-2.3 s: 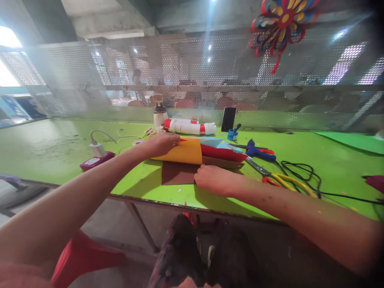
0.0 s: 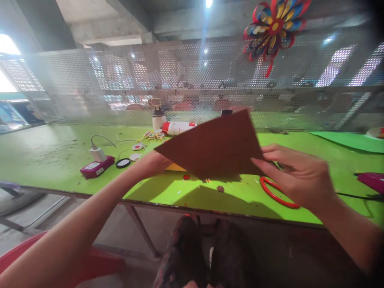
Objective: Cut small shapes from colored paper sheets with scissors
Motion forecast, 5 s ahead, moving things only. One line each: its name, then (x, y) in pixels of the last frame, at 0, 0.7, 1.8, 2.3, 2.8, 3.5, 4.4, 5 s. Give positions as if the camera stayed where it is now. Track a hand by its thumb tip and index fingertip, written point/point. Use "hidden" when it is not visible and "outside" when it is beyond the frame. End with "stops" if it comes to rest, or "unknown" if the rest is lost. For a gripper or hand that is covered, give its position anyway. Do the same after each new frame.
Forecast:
brown paper sheet: (216, 147) (202, 160) (200, 157) (196, 152) (199, 141) (200, 143) stops
scissors with red and yellow handles: (273, 190) (273, 190) (265, 176) hidden hidden (234, 184) (231, 183) (227, 182)
stack of colored paper sheets: (174, 167) (186, 174) stops
left hand: (172, 163)/(177, 163) (179, 152)/(193, 156) (181, 155)/(183, 154) (178, 153)/(182, 151) (178, 145)/(181, 142) (181, 147)/(186, 144) stops
right hand: (256, 162)/(255, 165) (234, 176)/(223, 174) (279, 186)/(264, 170) unknown

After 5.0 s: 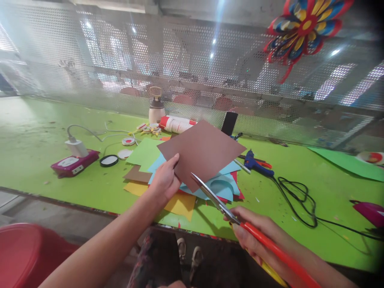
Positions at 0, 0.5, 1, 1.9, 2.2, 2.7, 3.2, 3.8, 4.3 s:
brown paper sheet: (201, 153) (201, 153) (201, 153) (202, 155) (203, 156) (203, 156) (206, 160) (205, 162) (210, 166)
scissors with red and yellow handles: (243, 224) (243, 225) (241, 224) (242, 226) (238, 223) (236, 222) (231, 219) (234, 224) (233, 224)
right hand: (234, 226)/(228, 231) (230, 227)/(228, 231) (232, 228)/(229, 233) (229, 231)/(228, 235) (223, 223)/(223, 229) (220, 222)/(221, 228) (218, 218)/(216, 226) (218, 223)/(221, 231) (221, 223)/(221, 233)

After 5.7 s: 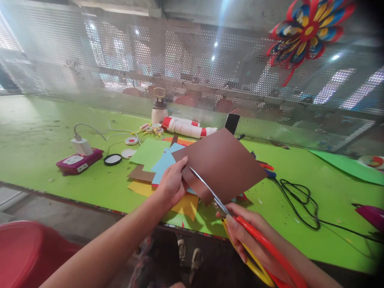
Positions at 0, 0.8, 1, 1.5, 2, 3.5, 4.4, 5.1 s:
right hand: (223, 218)/(220, 226) (222, 217)/(225, 230) (224, 215)/(234, 237) (227, 225)/(225, 239) (221, 223)/(229, 240) (217, 216)/(222, 237) (216, 211)/(225, 235) (221, 211)/(231, 237)

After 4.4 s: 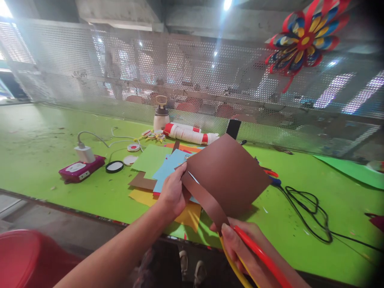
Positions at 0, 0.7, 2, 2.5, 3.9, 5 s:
brown paper sheet: (227, 178) (227, 180) (202, 146) (190, 149) (188, 154) (185, 160)
scissors with red and yellow handles: (233, 228) (237, 229) (293, 233) (271, 224) (265, 224) (271, 201)
left hand: (189, 165)/(193, 162) (189, 166)/(194, 164) (193, 161)/(196, 158) (189, 169)/(189, 162) (189, 173)/(190, 168) (182, 170)/(180, 161)
right hand: (220, 223)/(230, 250) (225, 223)/(236, 252) (285, 242)/(274, 241) (255, 225)/(248, 221) (250, 224)/(242, 222) (270, 206)/(268, 197)

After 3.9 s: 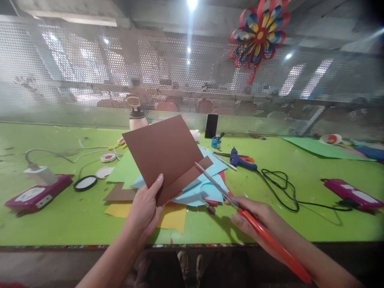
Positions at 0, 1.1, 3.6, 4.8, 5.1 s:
brown paper sheet: (167, 156) (165, 163) (124, 274) (160, 202) hidden
scissors with red and yellow handles: (242, 211) (250, 187) (255, 188) stops
stack of colored paper sheets: (180, 194) (180, 194) (166, 171) (171, 179) (169, 175)
left hand: (167, 176)/(169, 170) (160, 174)/(158, 165) (81, 254)/(104, 220) (100, 179)/(96, 180) (163, 179)/(160, 182)
right hand: (229, 215)/(224, 213) (249, 191)/(247, 183) (190, 181)/(189, 184) (181, 197)/(185, 190) (185, 197)/(185, 176)

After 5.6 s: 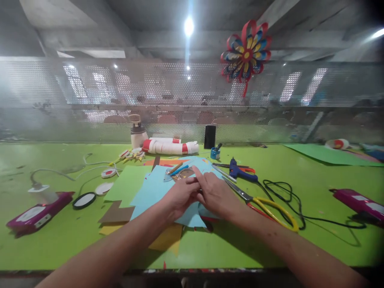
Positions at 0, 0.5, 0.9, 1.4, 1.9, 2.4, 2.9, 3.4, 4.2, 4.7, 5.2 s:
scissors with red and yellow handles: (254, 202) (254, 202) (254, 202) (254, 202) (253, 202) (265, 207) (232, 209) (230, 212) (229, 215) (231, 214) (229, 205)
small brown paper piece: hidden (200, 183) (201, 183) (200, 182) (194, 180) (191, 177) (193, 179) (192, 179) (194, 182) (194, 181) (189, 169)
left hand: (208, 186)/(208, 185) (199, 184)/(195, 184) (200, 182)/(195, 183) (199, 179)/(197, 182) (195, 174)/(193, 179) (190, 173)/(190, 176) (192, 173)/(194, 180) (192, 173)/(193, 177) (193, 175)/(192, 180) (194, 175)/(193, 181) (190, 171)/(188, 173)
right hand: (195, 192)/(194, 168) (198, 192)/(198, 173) (203, 183)/(205, 190) (202, 187)/(202, 193) (263, 212)/(255, 198) (281, 222)/(267, 208) (224, 215)/(217, 201) (219, 215)/(217, 209) (219, 218)/(215, 213) (220, 215)/(219, 209) (221, 205)/(218, 202)

